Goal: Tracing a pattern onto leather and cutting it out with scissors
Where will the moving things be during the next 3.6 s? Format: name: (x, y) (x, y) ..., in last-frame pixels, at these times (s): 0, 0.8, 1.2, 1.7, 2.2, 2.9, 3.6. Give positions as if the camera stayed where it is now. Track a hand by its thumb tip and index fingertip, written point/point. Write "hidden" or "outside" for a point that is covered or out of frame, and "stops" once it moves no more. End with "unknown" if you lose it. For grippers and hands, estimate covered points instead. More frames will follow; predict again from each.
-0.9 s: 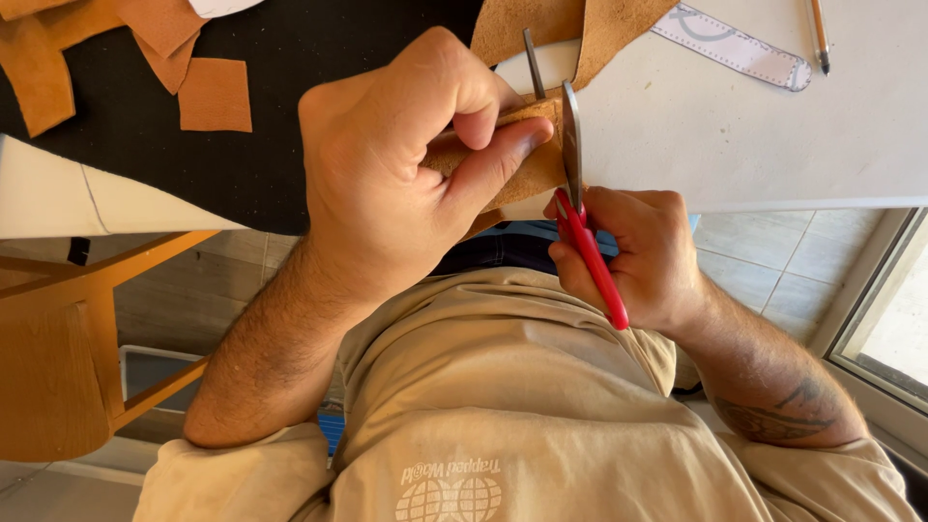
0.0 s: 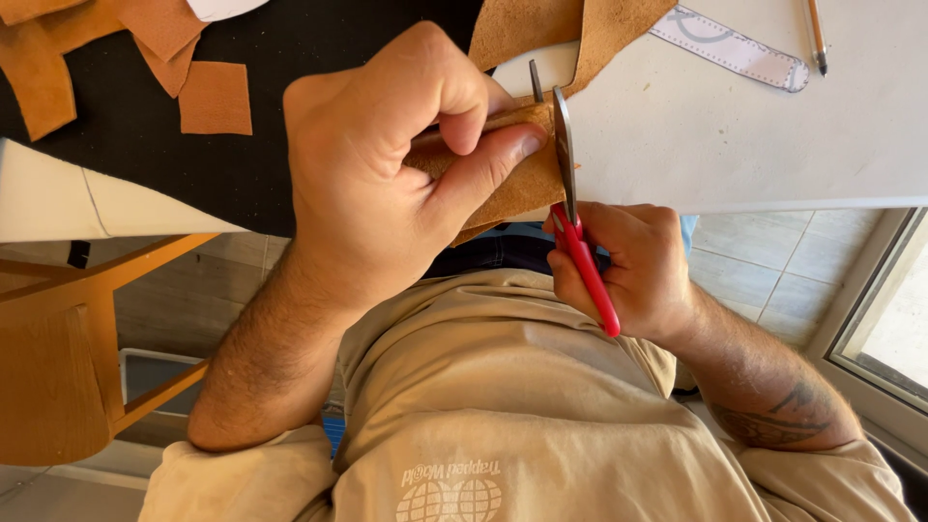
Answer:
folded tan leather piece: (516, 174) (519, 189) (518, 188) (525, 179) (523, 191) (511, 192) (512, 218)
left hand: (537, 120)/(447, 146) (547, 136)/(446, 178) (543, 137)/(435, 176) (531, 106)/(421, 185) (540, 126)/(432, 193) (525, 131)/(420, 189) (542, 163)/(429, 189)
right hand: (559, 259)/(550, 229) (553, 253)/(586, 252) (551, 251)/(580, 254) (538, 253)/(570, 254) (542, 252)/(582, 247) (532, 246)/(561, 243) (567, 243)/(595, 255)

